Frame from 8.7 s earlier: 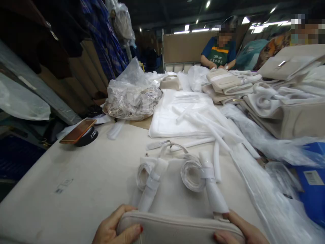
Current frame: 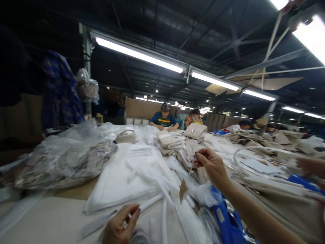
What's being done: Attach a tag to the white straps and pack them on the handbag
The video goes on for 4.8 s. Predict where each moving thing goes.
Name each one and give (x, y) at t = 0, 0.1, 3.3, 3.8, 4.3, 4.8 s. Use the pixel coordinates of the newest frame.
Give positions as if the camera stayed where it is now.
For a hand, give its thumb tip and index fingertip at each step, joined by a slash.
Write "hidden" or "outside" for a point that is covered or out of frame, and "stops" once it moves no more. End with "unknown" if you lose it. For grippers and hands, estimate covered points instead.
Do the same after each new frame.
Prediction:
white and brown hang tag with string: (191, 152) (183, 158) hidden (135, 225) (139, 226) (151, 227)
right hand: (195, 152)/(197, 154) (186, 157)/(189, 159) (236, 153)/(237, 158) (165, 193)/(164, 193) (138, 216)/(136, 211) (152, 216)/(147, 216)

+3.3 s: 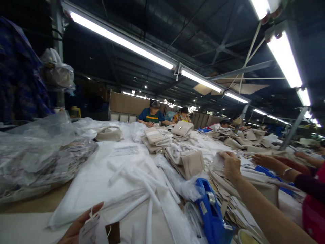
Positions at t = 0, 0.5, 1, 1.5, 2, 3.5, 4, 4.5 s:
white and brown hang tag with string: hidden (113, 237) (120, 237) (134, 237) (129, 230) (159, 209) hidden hidden
right hand: (219, 149)/(220, 154) (151, 196)/(149, 195) (118, 227)/(117, 219) (135, 223)/(129, 224) (143, 230)/(133, 239) (144, 185)/(147, 186) (112, 233)/(113, 230) (113, 230)/(112, 229)

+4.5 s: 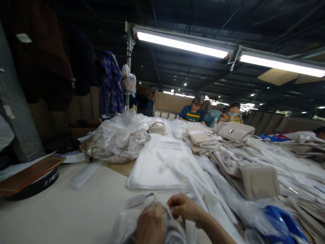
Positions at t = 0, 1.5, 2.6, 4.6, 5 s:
beige handbag with white wrapped straps: (165, 236) outside stops
white and brown hang tag with string: hidden (178, 217) (181, 209) (164, 214) (162, 205)
left hand: (156, 213)/(164, 215) (158, 207)/(161, 211) (160, 203)/(161, 208) unknown
right hand: (170, 213)/(168, 211) (164, 211)/(164, 207) (170, 210)/(170, 206) (164, 217)/(161, 214) (163, 205)/(164, 213)

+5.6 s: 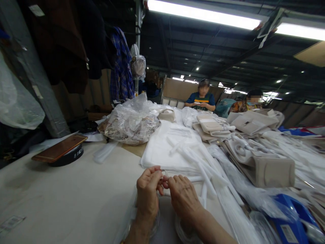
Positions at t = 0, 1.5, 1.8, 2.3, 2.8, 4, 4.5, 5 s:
beige handbag with white wrapped straps: (167, 225) (167, 225) (167, 225) (167, 225) (167, 225) outside (167, 242) (164, 234)
white and brown hang tag with string: (166, 179) (177, 187) (178, 190) (179, 191) (182, 195) hidden hidden hidden
left hand: (163, 171)/(160, 169) (172, 191)/(177, 178) (170, 194)/(173, 195) (169, 194)/(167, 202) (183, 205)/(173, 209) (172, 192)/(171, 198) unknown
right hand: (174, 186)/(168, 187) (180, 188)/(180, 191) (181, 186)/(182, 191) (190, 193)/(186, 195) (184, 188)/(175, 190) outside outside outside

